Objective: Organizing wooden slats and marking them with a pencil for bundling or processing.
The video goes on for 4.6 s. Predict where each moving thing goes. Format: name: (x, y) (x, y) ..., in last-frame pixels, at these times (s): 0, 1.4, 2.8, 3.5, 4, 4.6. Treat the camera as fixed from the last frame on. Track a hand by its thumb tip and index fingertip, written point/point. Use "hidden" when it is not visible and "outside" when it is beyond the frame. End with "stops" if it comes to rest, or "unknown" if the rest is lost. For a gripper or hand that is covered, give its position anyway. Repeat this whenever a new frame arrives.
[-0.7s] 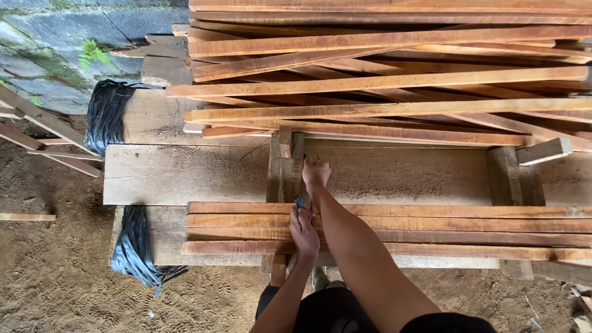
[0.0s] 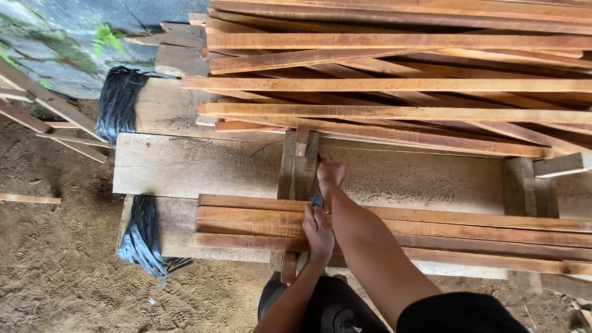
left hand: (315, 206)/(325, 211) (315, 185)/(313, 190) (319, 198)/(319, 194) (321, 199)/(318, 195) (319, 199)/(314, 193) (320, 195)/(317, 197)
right hand: (320, 159)/(326, 170) (328, 224)/(321, 211) (333, 223)/(328, 215) (334, 188)/(328, 193) (309, 170)/(309, 168) (322, 209)/(320, 199)

